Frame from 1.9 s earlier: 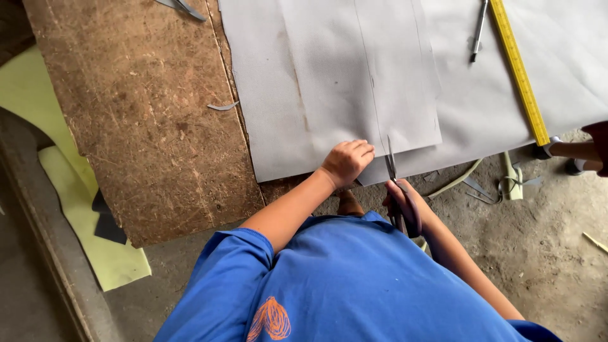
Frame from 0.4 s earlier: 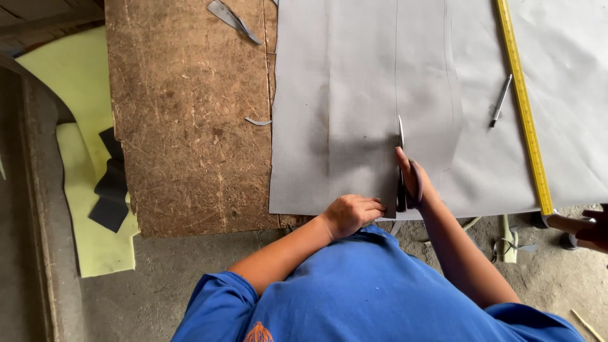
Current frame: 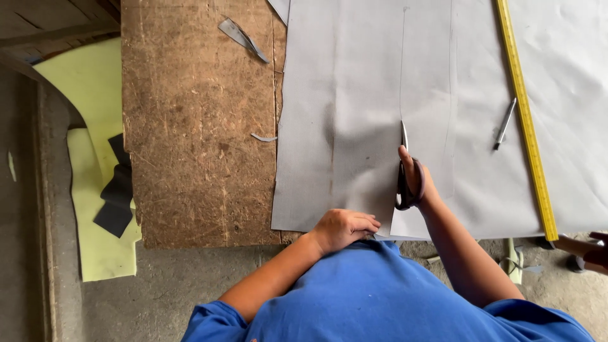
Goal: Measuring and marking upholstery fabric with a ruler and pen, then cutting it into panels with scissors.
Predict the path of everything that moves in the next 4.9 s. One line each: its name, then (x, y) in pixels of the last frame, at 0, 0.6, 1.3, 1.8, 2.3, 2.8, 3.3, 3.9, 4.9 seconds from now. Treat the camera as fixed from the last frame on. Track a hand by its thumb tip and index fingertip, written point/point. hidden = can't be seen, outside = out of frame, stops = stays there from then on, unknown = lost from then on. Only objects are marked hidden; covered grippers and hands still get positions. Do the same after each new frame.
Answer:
dark-handled scissors: (406, 169) (409, 128) (412, 76) (414, 41) (411, 20) outside outside (462, 233) (435, 255)
wide gray fabric panel: (340, 106) (344, 94) (359, 61) (364, 57) (369, 49) (363, 56) (359, 60) (276, 55) (272, 84)
narrow gray fabric strip: (427, 105) (427, 105) (427, 105) (427, 105) (427, 105) (427, 105) (427, 105) (427, 105) (411, 140)
left hand: (372, 232)/(374, 232) (366, 226)/(369, 223) (369, 205)/(372, 201) (371, 210)/(374, 204) (371, 203)/(373, 203) unknown
right hand: (399, 146)/(391, 169) (403, 101)/(397, 132) (407, 49)/(410, 87) (407, 16)/(405, 52) outside/(404, 26) outside outside (453, 221)/(446, 232) (432, 239)/(422, 245)

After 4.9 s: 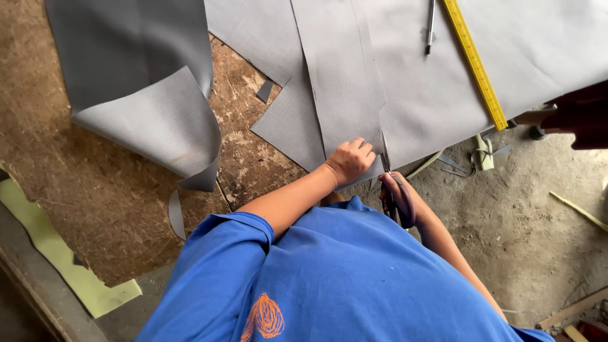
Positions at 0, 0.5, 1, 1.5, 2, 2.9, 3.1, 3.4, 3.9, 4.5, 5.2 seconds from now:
dark-handled scissors: (392, 187) (393, 176) (393, 191) (391, 176) (385, 163) (375, 139) (371, 124) (369, 112) (362, 89) (354, 62) (342, 16)
narrow gray fabric strip: (340, 71) (339, 76) (339, 79) (341, 74) (337, 76) (318, 73) (315, 67) (311, 68) (292, 72) (265, 75) (234, 13)
left hand: (369, 154)/(369, 156) (371, 161)/(372, 164) (371, 162)/(371, 164) (372, 166)/(372, 166) (362, 180)/(365, 177) (343, 180)/(351, 163) (349, 182)/(354, 166) (346, 188)/(354, 182) (320, 193)/(331, 190) (307, 206)/(320, 196) (290, 207)/(310, 196)
right hand: (385, 173)/(379, 181) (387, 159)/(380, 178) (384, 178)/(378, 188) (382, 158)/(378, 176) (372, 143)/(370, 166) (366, 117)/(365, 141) (358, 107)/(361, 128) (352, 96)/(354, 121) (349, 65)/(352, 92) (335, 35)/(340, 69) outside/(327, 23)

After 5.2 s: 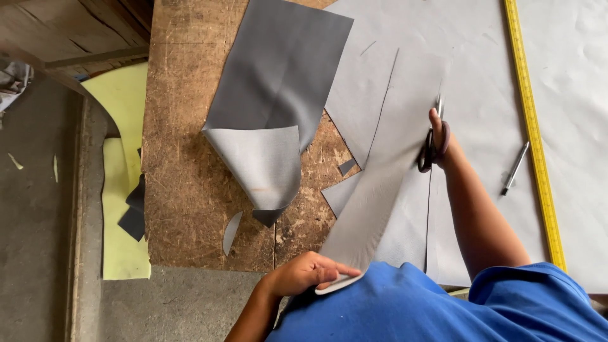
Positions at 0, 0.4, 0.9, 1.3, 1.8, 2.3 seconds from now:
dark-handled scissors: (434, 138) (440, 118) (442, 96) (473, 90) (466, 188) (418, 237)
wide gray fabric panel: (273, 103) (273, 103) (273, 103) (273, 103) (265, 95) outside
narrow gray fabric strip: (391, 163) (390, 157) (379, 139) (365, 146) (362, 147) (264, 17)
thin gray fabric offcut: (436, 182) (436, 182) (436, 182) (436, 182) (436, 182) (415, 177)
left hand: (338, 275)/(355, 272) (322, 262)/(350, 264) (256, 255)/(304, 251) (280, 222)/(250, 187) (248, 167)/(237, 169) outside
right hand: (433, 108)/(419, 137) (436, 91)/(428, 120) (440, 69)/(431, 98) (479, 59)/(463, 85) (457, 169)/(466, 184) (421, 229)/(429, 223)

